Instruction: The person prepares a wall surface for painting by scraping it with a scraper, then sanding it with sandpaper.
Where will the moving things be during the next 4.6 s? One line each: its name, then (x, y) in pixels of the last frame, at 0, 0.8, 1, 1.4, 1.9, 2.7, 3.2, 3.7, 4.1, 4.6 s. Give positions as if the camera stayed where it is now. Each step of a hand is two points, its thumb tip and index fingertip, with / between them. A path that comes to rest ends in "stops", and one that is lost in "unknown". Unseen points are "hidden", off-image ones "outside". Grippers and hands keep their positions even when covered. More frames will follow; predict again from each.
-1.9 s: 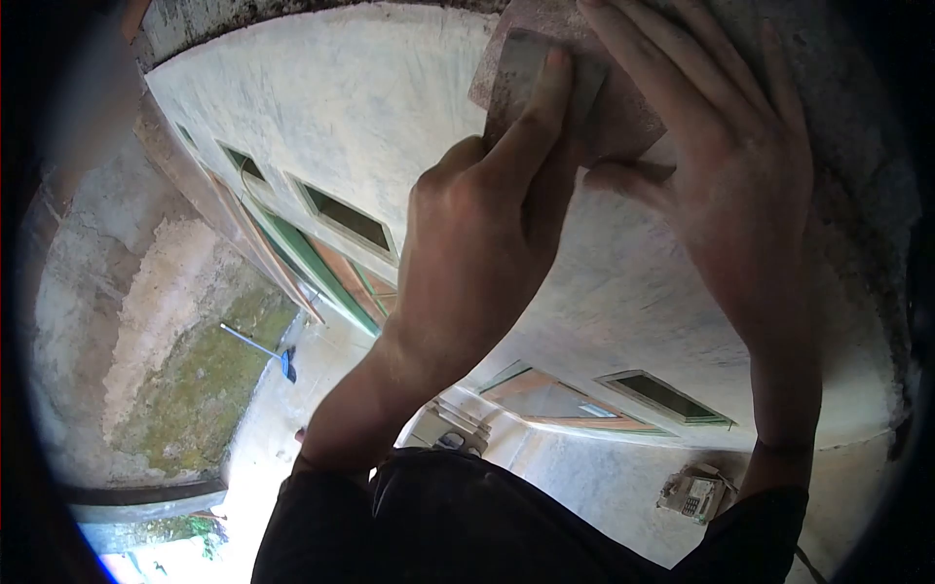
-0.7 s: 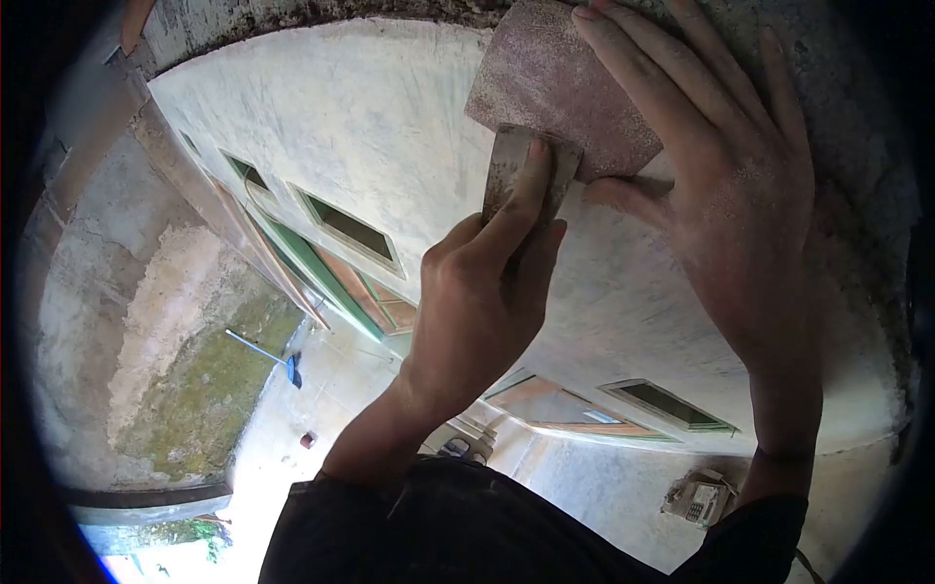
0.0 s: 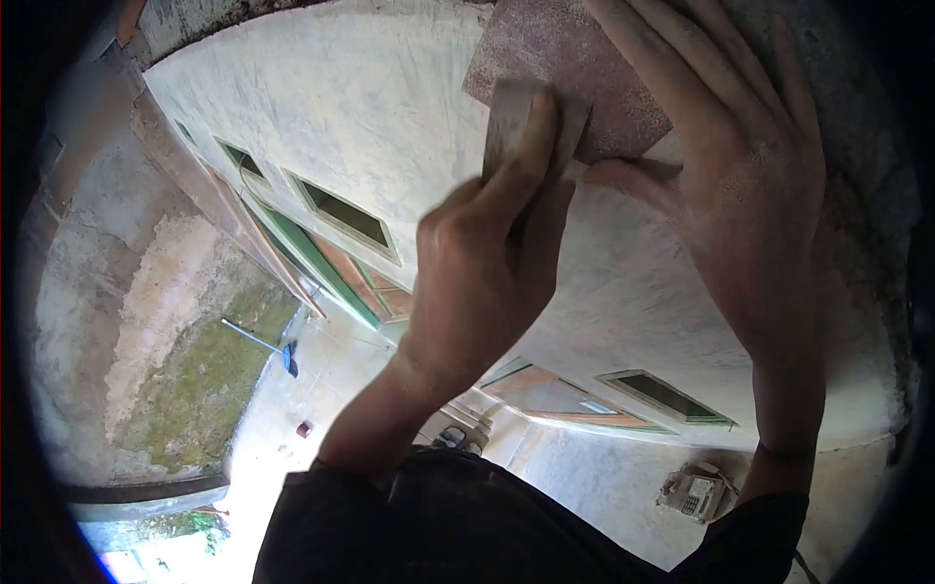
metal scraper with dark handle: (530, 137) (540, 129) (534, 104) (533, 132) (532, 148) (517, 149) (389, 177) (422, 101) (433, 121) (432, 129)
reddish-brown sandpaper sheet: hidden hidden hidden hidden hidden hidden (500, 55) (557, 340) (638, 416) (675, 409)
left hand: (561, 192)/(544, 115) (563, 180)/(551, 98) (561, 169)/(546, 82) (558, 169)/(543, 86) (556, 183)/(544, 100) (540, 188)/(536, 124) (414, 135)/(362, 69) (421, 92)/(452, 81) (436, 99)/(450, 142) (460, 120)/(422, 59)

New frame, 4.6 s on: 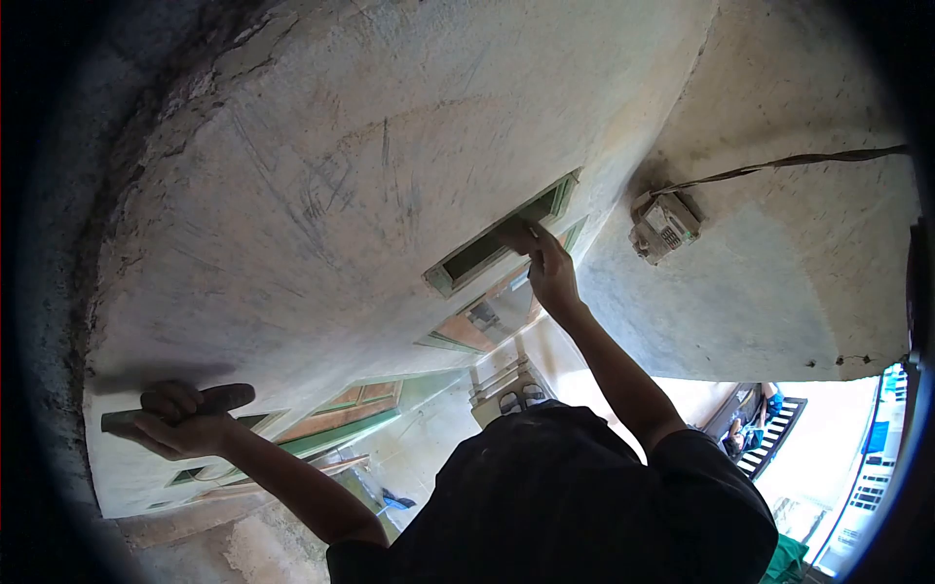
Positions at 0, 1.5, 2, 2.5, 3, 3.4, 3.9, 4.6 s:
metal scraper with dark handle: (143, 419) (281, 440) (518, 378) (557, 388) (285, 344) hidden hidden (268, 325)
reddish-brown sandpaper sheet: (517, 235) (481, 253) (470, 257) stops
left hand: (134, 414)/(113, 402) (288, 442)/(248, 411) (498, 422)/(491, 300) (533, 429)/(549, 304) (352, 305)/(361, 326) (326, 271)/(336, 304) (303, 266)/(321, 307) (309, 266)/(331, 305)
right hand: (533, 245)/(532, 220) (502, 286)/(504, 236) (551, 362)/(534, 296) (580, 369)/(574, 359) (838, 255)/(844, 236) unknown

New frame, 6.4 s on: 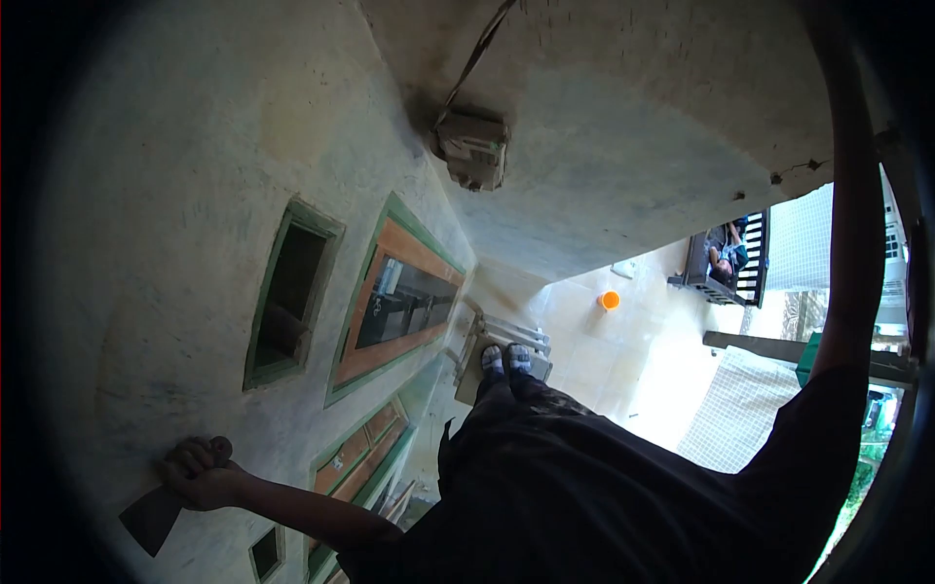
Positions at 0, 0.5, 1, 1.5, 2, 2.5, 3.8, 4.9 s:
metal scraper with dark handle: (161, 507) (160, 505) (162, 499) (166, 498) (307, 304) (280, 258) (313, 205) (307, 178)
left hand: (160, 459)/(193, 476) (162, 457)/(191, 469) (161, 460)/(189, 474) (167, 451)/(193, 463) (338, 335)/(336, 345) (301, 287)/(311, 298) (334, 228)/(354, 223) (335, 188)/(349, 206)

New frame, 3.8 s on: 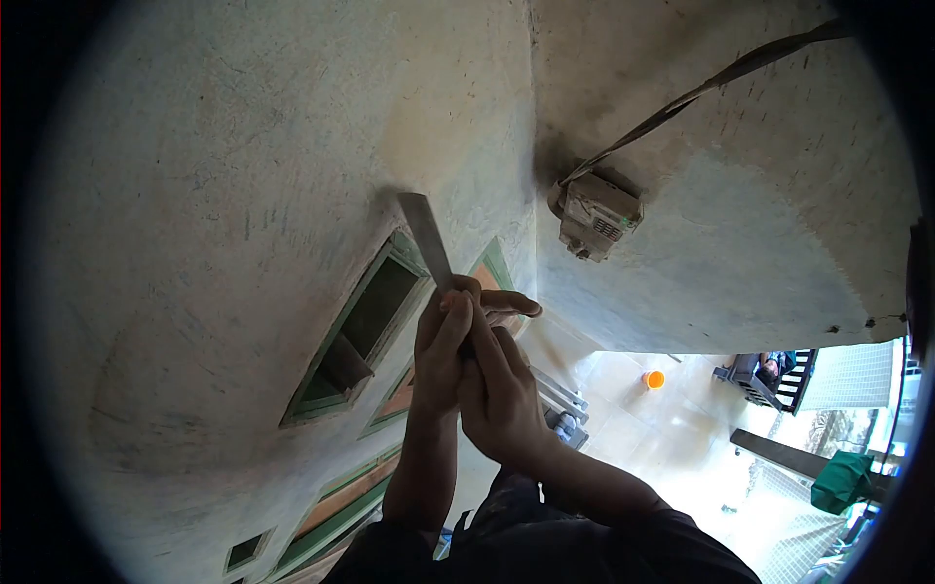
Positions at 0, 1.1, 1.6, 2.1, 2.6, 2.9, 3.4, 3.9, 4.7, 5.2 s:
metal scraper with dark handle: (432, 251) (429, 211) (429, 223) (447, 184) (432, 203) (430, 203) (437, 236) (433, 210) (444, 227) (457, 207)
left hand: (455, 290)/(479, 288) (464, 237)/(476, 265) (454, 259)/(500, 261) (460, 229)/(479, 261) (454, 247)/(472, 287) (438, 246)/(467, 277) (461, 271)/(481, 302) (456, 261)/(475, 286) (458, 279)/(475, 301) (479, 250)/(491, 280)
right hand: (457, 365)/(468, 297) (458, 316)/(463, 275) (465, 311)/(460, 264) (473, 279)/(467, 244) (475, 295)/(468, 259) (468, 303)/(464, 273) (461, 322)/(463, 277) (467, 314)/(463, 273) (477, 306)/(472, 276) (496, 292)/(492, 271)

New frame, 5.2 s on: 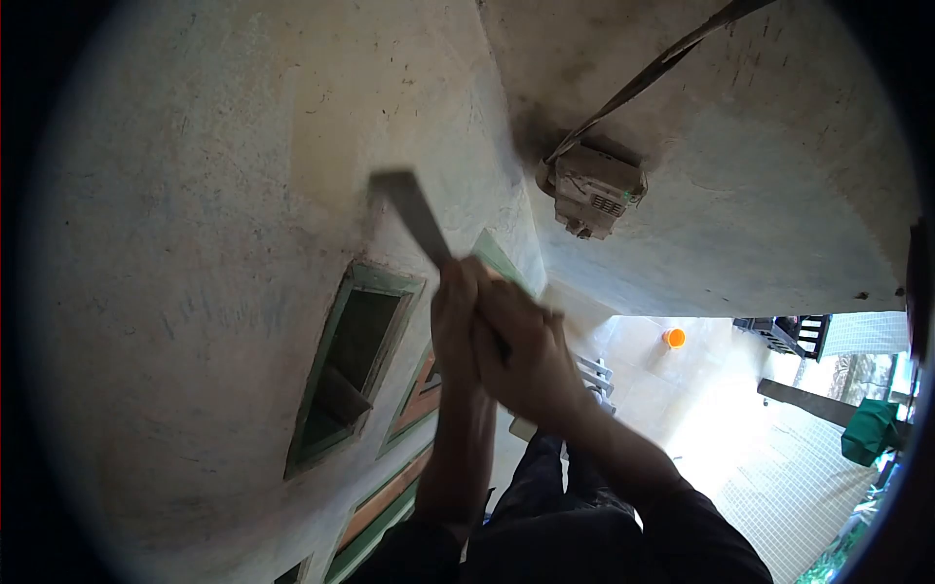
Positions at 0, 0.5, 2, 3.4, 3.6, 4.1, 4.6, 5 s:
metal scraper with dark handle: (418, 222) (411, 152) (368, 195) (322, 295) (317, 210) (294, 262) (314, 315) (296, 171)
left hand: (454, 269)/(475, 300) (443, 191)/(467, 238) (393, 283)/(434, 278) (393, 343)/(403, 304) (385, 316)/(391, 280) (353, 318)/(395, 357) (363, 336)/(406, 347) (335, 220)/(376, 268)
right hand: (479, 319)/(471, 294) (460, 265)/(448, 229) (420, 330)/(419, 315) (392, 402)/(388, 372) (383, 396)/(377, 359) (378, 400)/(385, 371) (397, 418)/(389, 375) (359, 306)/(360, 285)

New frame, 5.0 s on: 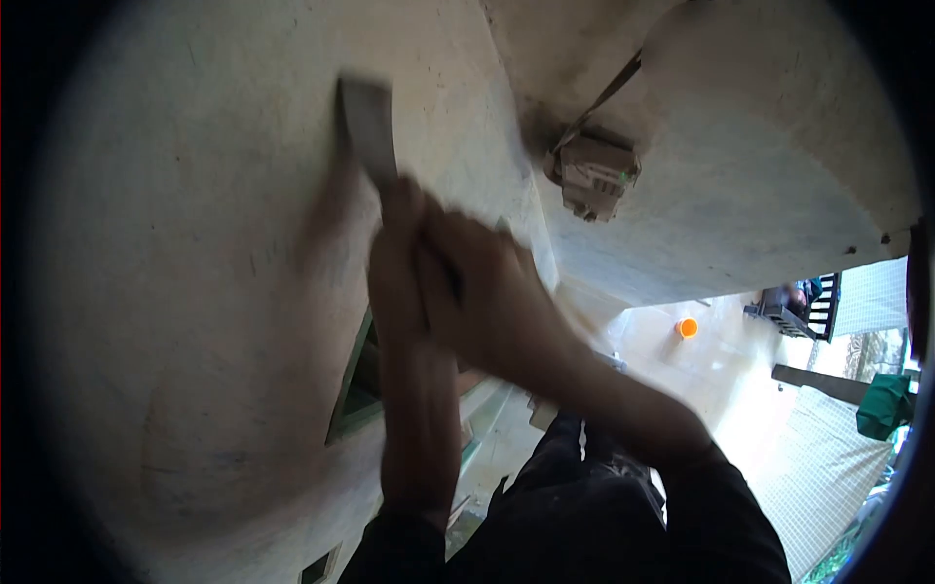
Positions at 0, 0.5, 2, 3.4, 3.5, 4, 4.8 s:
metal scraper with dark handle: (375, 143) (413, 144) (411, 128) (393, 170) (405, 125) (400, 162) (408, 92)
left hand: (402, 181)/(435, 215) (436, 186)/(479, 192) (445, 179)/(421, 202) (466, 252)/(495, 267) (481, 230)/(507, 240) (467, 223)/(494, 241) (467, 189)/(490, 224)
right hand: (425, 240)/(423, 229) (465, 253)/(460, 241) (451, 263)/(449, 182) (411, 212)/(410, 145) (428, 185)/(419, 125) (414, 190)/(402, 140) (400, 149)/(403, 120)

